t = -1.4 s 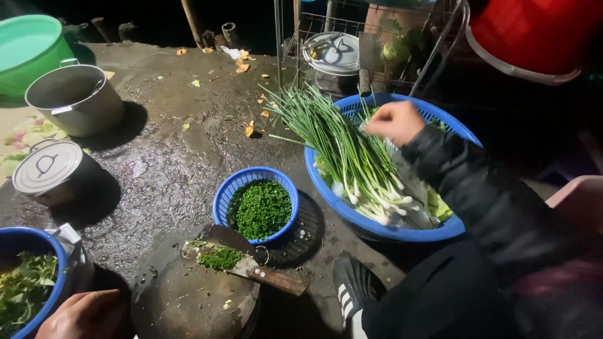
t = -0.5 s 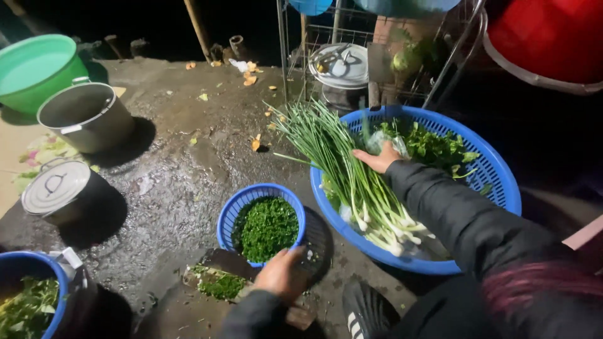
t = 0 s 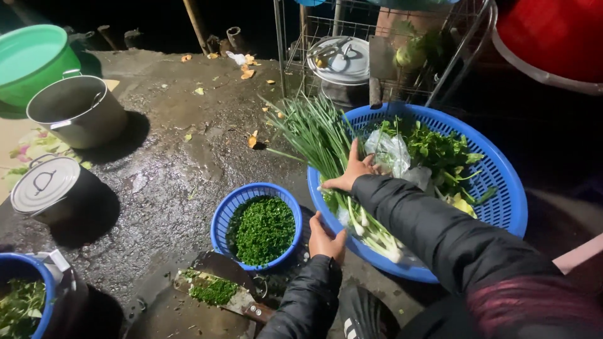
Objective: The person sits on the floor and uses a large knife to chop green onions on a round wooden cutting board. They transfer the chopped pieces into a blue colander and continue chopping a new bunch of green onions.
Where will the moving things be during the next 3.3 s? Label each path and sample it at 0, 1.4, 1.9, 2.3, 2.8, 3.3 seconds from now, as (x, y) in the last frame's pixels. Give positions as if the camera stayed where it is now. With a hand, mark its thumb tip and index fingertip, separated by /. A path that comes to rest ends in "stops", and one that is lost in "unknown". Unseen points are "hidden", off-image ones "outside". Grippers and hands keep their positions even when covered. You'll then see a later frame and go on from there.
bunch of green onions: (341, 174) (470, 120) (559, 79) (419, 140) outside outside
left hand: (346, 230)/(320, 211) (336, 227)/(307, 206) (360, 197)/(359, 195) (232, 232)/(229, 224) outside outside
right hand: (319, 190)/(359, 138) (448, 99)/(475, 79) (528, 38)/(549, 41) (286, 160)/(295, 146) outside outside

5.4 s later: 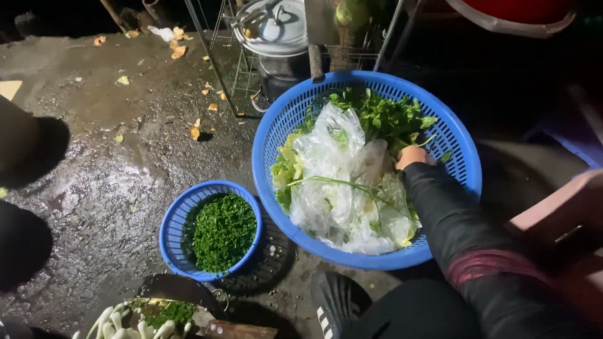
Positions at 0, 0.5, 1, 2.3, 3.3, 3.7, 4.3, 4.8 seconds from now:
bunch of green onions: (132, 328) (132, 328) outside outside outside outside outside outside
right hand: (399, 163)/(399, 163) (397, 139)/(398, 136) (335, 195)/(344, 183) outside outside/(164, 338) outside outside (175, 327)/(183, 320)

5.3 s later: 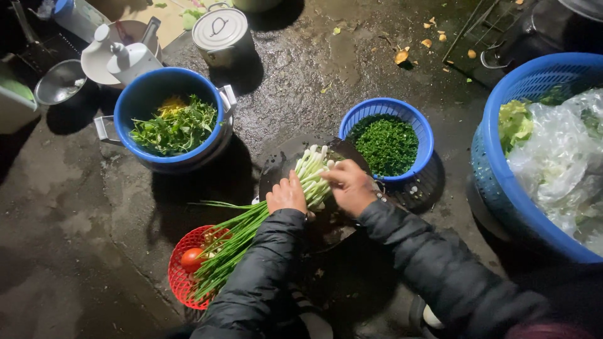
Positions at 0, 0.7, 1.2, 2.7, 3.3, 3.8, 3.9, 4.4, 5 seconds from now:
cleaver with wooden handle: (375, 186) (369, 183) (387, 176) (398, 142) (406, 146) (373, 169) (373, 165) (372, 162) (352, 159)
small pile of chopped green onions: (354, 168) (354, 168) (372, 160) (408, 112) hidden hidden hidden hidden hidden
left hand: (299, 192)/(291, 172) (303, 180)/(296, 159) (294, 178)/(291, 160) (373, 179)/(371, 180) (385, 192)/(376, 190) (323, 216)/(295, 159) (319, 220)/(300, 160) (307, 206)/(292, 159) (302, 188)/(295, 159)
right hand: (329, 181)/(320, 176) (367, 189)/(369, 175) (387, 201)/(396, 188) (376, 135)/(370, 122) (373, 174)/(385, 184) (366, 187)/(366, 171) (369, 181)/(366, 166) (368, 180)/(363, 165) (363, 189)/(363, 173)

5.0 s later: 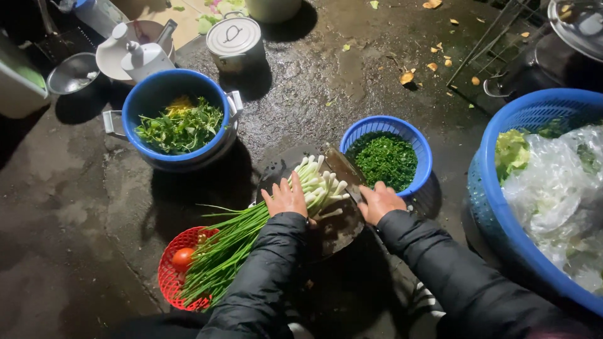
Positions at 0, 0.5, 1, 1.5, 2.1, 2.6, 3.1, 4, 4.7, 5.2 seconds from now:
bunch of green onions: (261, 218) (262, 217) (262, 215) (280, 213) (261, 218) (264, 215) (262, 218) (262, 215) stops
cleaver with wooden handle: (349, 177) (334, 157) stops
left hand: (299, 199)/(294, 170) (295, 194)/(294, 171) (295, 184)/(297, 165) (296, 183)/(280, 179) (304, 213)/(290, 173) (307, 214)/(288, 178) (305, 211)/(289, 170) (305, 205)/(286, 173) (314, 200)/(290, 163) (300, 183)/(302, 163)
right hand: (359, 205)/(360, 189) (314, 176)/(307, 163) (332, 169)/(334, 152) (321, 196)/(322, 172) (309, 149)/(307, 144) (326, 157)/(324, 148) (332, 192)/(340, 181) (323, 213)/(315, 202) (316, 199)/(317, 190) (334, 220)/(338, 213)

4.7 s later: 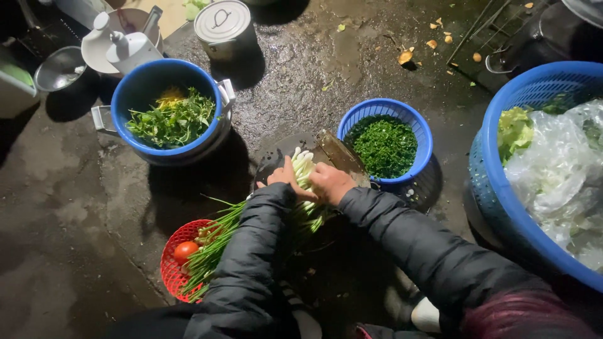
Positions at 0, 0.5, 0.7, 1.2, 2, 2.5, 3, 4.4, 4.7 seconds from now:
left hand: (313, 191)/(286, 154) (297, 175)/(298, 154) (297, 181)/(296, 161) (291, 174)/(287, 163) (298, 178)/(296, 174) (296, 175)/(293, 164) (298, 176)/(293, 161) (312, 205)/(291, 161) (302, 174)/(295, 155)
right hand: (314, 190)/(315, 181) (334, 210)/(337, 203) (325, 201)/(328, 191) (319, 181)/(317, 172) (358, 187)/(358, 172) (323, 176)/(323, 167) (362, 138)/(362, 132) (297, 151)/(295, 142) (342, 166)/(341, 162)

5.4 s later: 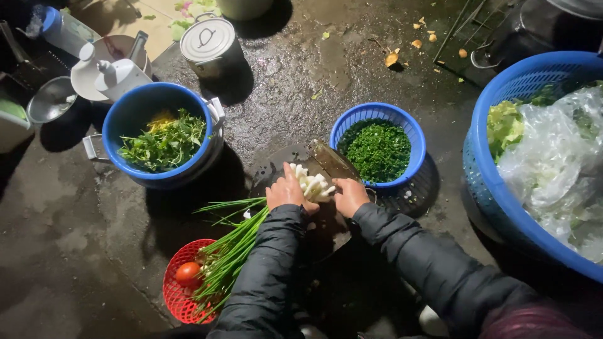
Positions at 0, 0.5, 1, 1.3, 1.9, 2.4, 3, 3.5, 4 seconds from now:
cleaver with wooden handle: (337, 168) (337, 168) (337, 168) (337, 168) (342, 178) (340, 187) (342, 185) (346, 180) (361, 197)
left hand: (318, 210)/(283, 163) (317, 206)/(282, 165) (317, 206)/(283, 166) (324, 210)/(286, 167) (299, 198)/(293, 181) (302, 196)/(297, 176) (307, 192)/(299, 174) (304, 189)/(293, 171) (294, 178)/(292, 173)
right hand: (337, 194)/(333, 182) (320, 234)/(317, 219) (330, 208)/(330, 198) (329, 199)/(329, 186) (359, 213)/(355, 182) (357, 216)/(344, 197) (355, 216)/(349, 199) (355, 209)/(352, 190) (377, 236)/(366, 212)

